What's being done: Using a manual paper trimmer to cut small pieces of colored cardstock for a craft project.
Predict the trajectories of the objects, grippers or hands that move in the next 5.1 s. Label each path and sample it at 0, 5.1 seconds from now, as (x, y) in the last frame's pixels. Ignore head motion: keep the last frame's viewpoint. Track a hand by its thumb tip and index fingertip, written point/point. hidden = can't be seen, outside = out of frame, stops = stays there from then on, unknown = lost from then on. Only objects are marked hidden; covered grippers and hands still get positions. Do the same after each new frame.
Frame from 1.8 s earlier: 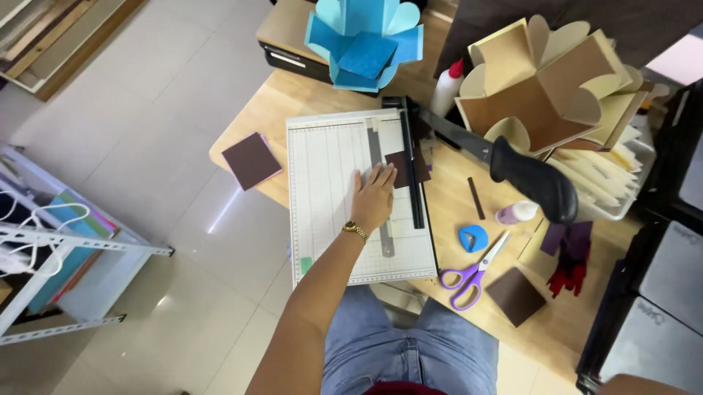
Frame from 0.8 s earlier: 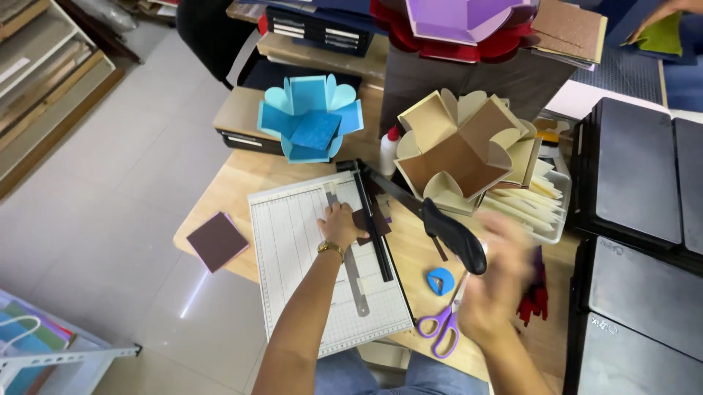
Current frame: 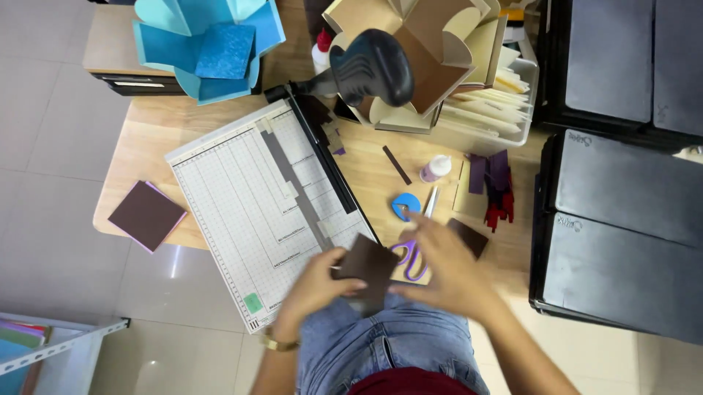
brown cardstock square: (366, 272) (439, 254)
brown cardstock square: (146, 215) (293, 129)
left hand: (367, 285)/(360, 264) (280, 145)/(270, 122)
right hand: (390, 292)/(397, 243) (391, 99)/(382, 35)

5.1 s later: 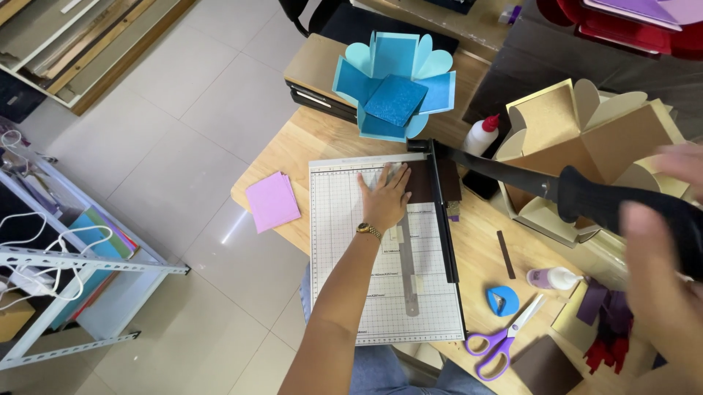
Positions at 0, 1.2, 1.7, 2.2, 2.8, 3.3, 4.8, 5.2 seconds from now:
black paper trimmer blade arm: (569, 194) (524, 299) (510, 304) (499, 308) (577, 206) (574, 217) (573, 203) (568, 213)
brown cardstock square: (426, 181) (427, 183) (425, 182) (424, 181) (429, 195) (429, 186) (427, 175) (426, 175)
left hand: (410, 191)/(410, 168) (412, 192)/(410, 169) (412, 193)/(412, 171) (413, 191)/(412, 168) (432, 222)/(428, 200) (415, 183)/(416, 172) (416, 185)/(411, 165) (417, 185)/(408, 162)
right hand: (619, 230)/(637, 177) (548, 378)/(538, 376) unknown

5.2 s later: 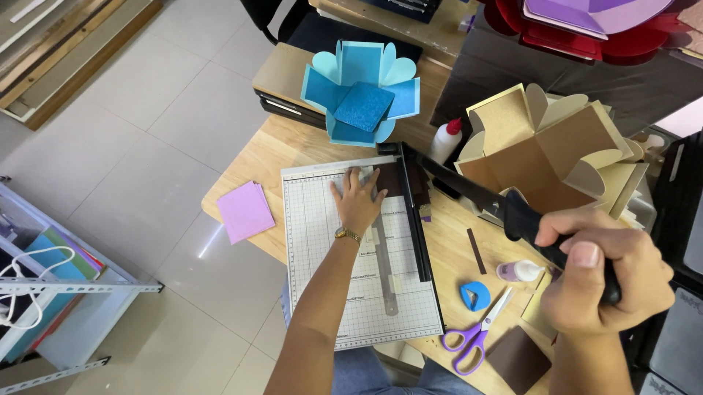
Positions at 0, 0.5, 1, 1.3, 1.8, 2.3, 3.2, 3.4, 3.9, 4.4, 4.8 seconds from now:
black paper trimmer blade arm: (510, 213) (513, 217) (509, 246) (504, 264) (477, 284) (465, 293) (516, 229) (515, 230) (512, 223) stops
left hand: (386, 190)/(377, 169) (385, 190)/(378, 168) (384, 189)/(379, 168) (382, 188)/(378, 168) (384, 188)/(380, 169) (391, 190)/(389, 173) (390, 198)/(388, 175) (387, 194)/(389, 174) (385, 196)/(392, 175) (383, 199)/(392, 176) (383, 193)/(386, 171)
right hand: (588, 236)/(576, 247) (587, 246)/(578, 258) (579, 312)/(564, 308) (563, 346)/(552, 338) unknown

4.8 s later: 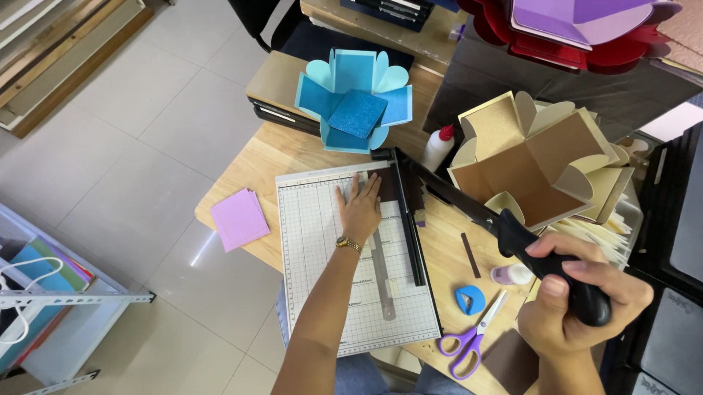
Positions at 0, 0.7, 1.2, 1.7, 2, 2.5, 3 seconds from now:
black paper trimmer blade arm: (504, 230) (486, 293) (448, 308) (470, 315) (507, 224) (513, 232) (483, 235)
brown cardstock square: (388, 184) (388, 184) (387, 185) (389, 187) (389, 187) (414, 258) (419, 272)
left hand: (378, 200)/(381, 178) (380, 198)/(377, 177) (380, 197)/(378, 178) (381, 199)/(378, 178) (380, 203)/(379, 180) (398, 273)/(404, 249) (404, 290)/(408, 263)
right hand: (554, 279)/(584, 272) (537, 379)/(516, 359) outside/(463, 393) (502, 393)/(493, 382) (551, 275)/(584, 251) (553, 291)/(620, 278) (492, 313)/(501, 295)

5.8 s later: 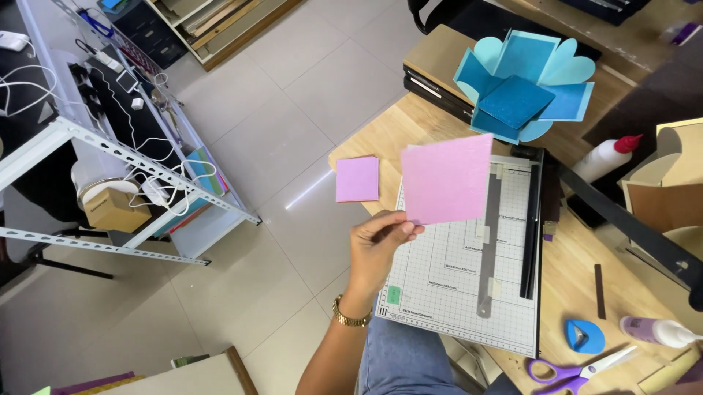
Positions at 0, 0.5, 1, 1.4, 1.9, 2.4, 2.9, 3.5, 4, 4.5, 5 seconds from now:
black paper trimmer blade arm: (643, 236) (680, 190) outside outside outside outside outside outside (671, 288) (554, 326) (700, 294)
pink cardstock square: (446, 181) (474, 294) (493, 236) (521, 227) (529, 212) (527, 190) stops
left hand: (415, 226)/(411, 216) (434, 243)/(440, 258) (458, 211)/(471, 207) (505, 211)/(515, 198) (512, 216)/(523, 195) (520, 198)/(523, 178) (519, 201)/(521, 174) (517, 202)/(519, 174) (519, 201)/(519, 173) (521, 202)/(521, 174) (522, 204)/(524, 178)

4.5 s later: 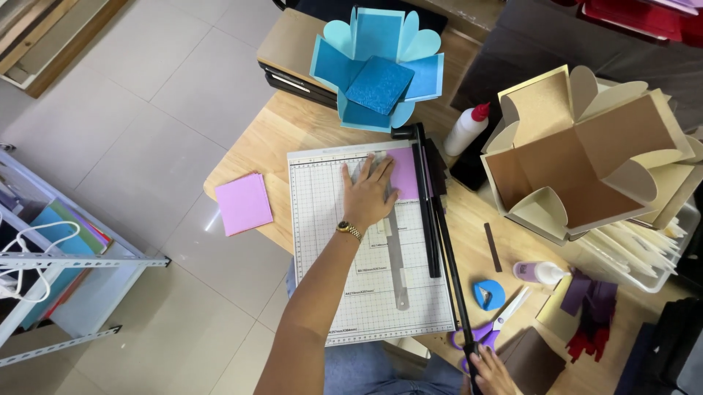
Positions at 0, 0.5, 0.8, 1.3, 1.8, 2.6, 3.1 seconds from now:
black paper trimmer blade arm: (458, 296) (541, 274) (571, 225) (571, 235) (555, 288) (528, 308) (588, 226)
pink cardstock square: (405, 173) (407, 176) (417, 178) (414, 167) (417, 168) (407, 169) (439, 257)
left hand: (402, 189)/(395, 160) (403, 191)/(399, 164) (416, 215)/(413, 193) (401, 189)/(401, 165) (399, 187)/(393, 155) (397, 189)/(402, 165) (418, 273)/(428, 248)
right hand: (466, 374)/(482, 370) (587, 326)/(588, 302) (645, 218)/(632, 218) (641, 236)/(630, 238) (612, 342)/(602, 321) (547, 378)/(553, 347) (623, 227)/(634, 200)

